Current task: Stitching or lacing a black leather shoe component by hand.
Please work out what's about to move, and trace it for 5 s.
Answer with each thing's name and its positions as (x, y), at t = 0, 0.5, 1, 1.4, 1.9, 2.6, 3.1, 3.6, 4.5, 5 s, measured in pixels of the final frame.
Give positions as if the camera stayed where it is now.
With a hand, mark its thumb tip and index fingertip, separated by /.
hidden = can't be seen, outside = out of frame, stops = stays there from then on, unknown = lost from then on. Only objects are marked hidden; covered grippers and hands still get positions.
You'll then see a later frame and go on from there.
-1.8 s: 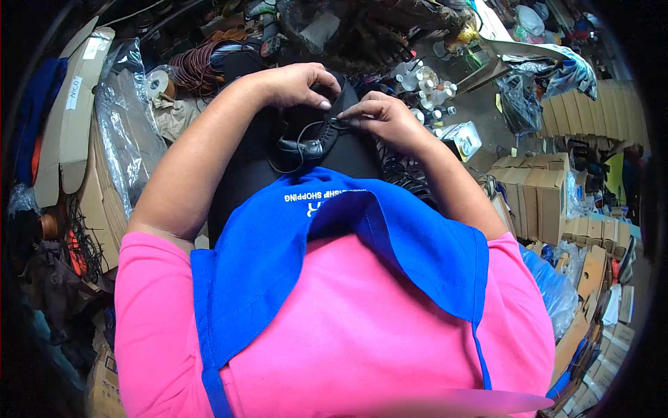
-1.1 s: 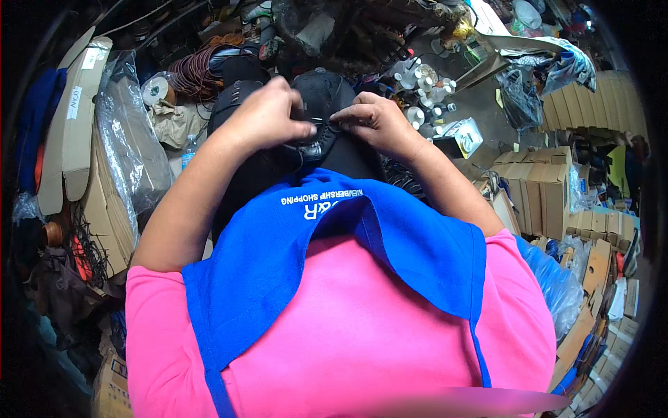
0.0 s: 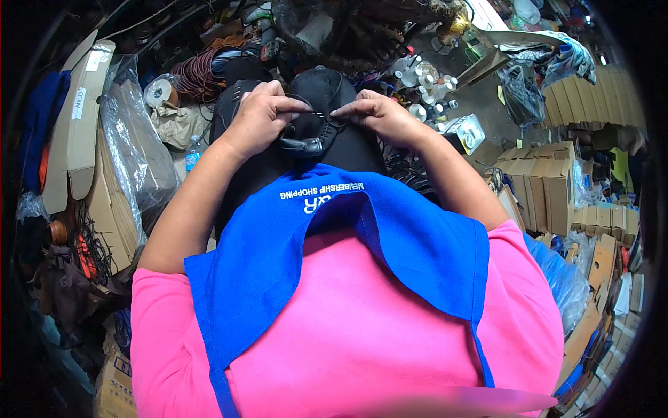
black leather shoe upper: (309, 137) (310, 137) (310, 138) (309, 137) (309, 140) (310, 137) (308, 136) (290, 140) (310, 130) (308, 135)
black stitching thread: (296, 118) (307, 118) (323, 121) (330, 122) (323, 120) (343, 113) (327, 112) (337, 103) (275, 114) (320, 118)
left hand: (291, 117)/(306, 107) (290, 121)/(308, 112) (305, 119)/(317, 111) (297, 124)/(307, 109) (313, 124)/(312, 115) (301, 119)/(304, 111) (298, 117)/(303, 111) (261, 126)/(269, 121) (235, 124)/(238, 119) (265, 128)/(260, 128)
right hand: (352, 122)/(334, 115) (350, 120)/(333, 114) (349, 122)/(332, 115) (346, 127)/(335, 114) (330, 119)/(333, 115) (368, 132)/(372, 134) (354, 114)/(352, 111) (403, 100)/(403, 97) (329, 99)/(335, 91) (368, 115)/(358, 113)

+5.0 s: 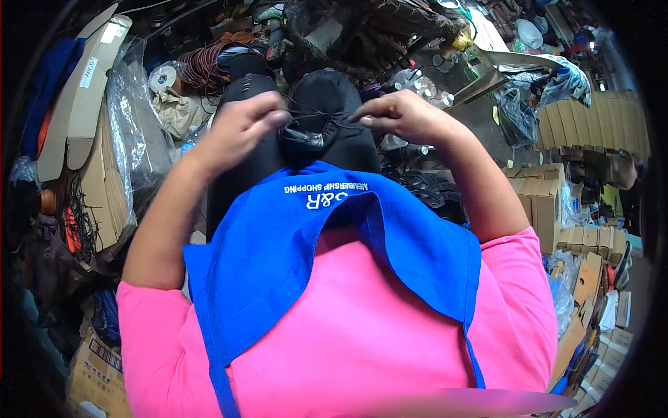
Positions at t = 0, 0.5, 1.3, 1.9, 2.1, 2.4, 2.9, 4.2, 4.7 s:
black stitching thread: (324, 115) (298, 115) (339, 114) (334, 116) (333, 117) (333, 111) (334, 116) stops
left hand: (270, 118)/(265, 118) (52, 192)/(48, 189) (325, 112)/(329, 91) (319, 119)/(333, 110) (317, 120)/(334, 112) (317, 115)/(329, 101) (280, 112)/(287, 99) (198, 57)/(203, 56) (335, 110)/(334, 81)
right hand: (369, 117)/(359, 116) (524, 137)/(525, 132) (356, 112)/(351, 105) (351, 128)/(342, 117) (352, 126)/(340, 120) (347, 117)/(344, 116) (351, 109)/(351, 107) (409, 144)/(408, 136) (343, 126)/(346, 122)

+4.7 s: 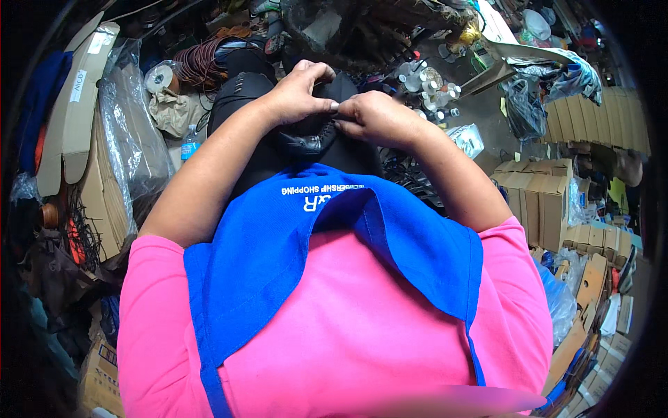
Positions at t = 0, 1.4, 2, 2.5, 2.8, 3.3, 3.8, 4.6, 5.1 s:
black stitching thread: (334, 117) (335, 115) (334, 117) (342, 121) (332, 116) (303, 109) (328, 118) stops
metal sewing needle: hidden (338, 112) (336, 116) (340, 112) (332, 113) (324, 111) (325, 113) (327, 114) (334, 111)
left hand: (334, 108)/(331, 78) (322, 105)/(339, 95) (323, 106)/(337, 97) (321, 109)/(340, 91) (314, 96)/(329, 76) (275, 113)/(287, 104) (294, 116)/(306, 108) (305, 112)/(317, 106) (312, 120)/(310, 111)
right hand: (341, 126)/(345, 121) (356, 123)/(347, 112) (353, 123)/(342, 111) (357, 118)/(343, 111) (348, 120)/(337, 110) (353, 134)/(336, 116) (353, 117)/(338, 112) (348, 120)/(333, 113) (339, 118)/(335, 107)

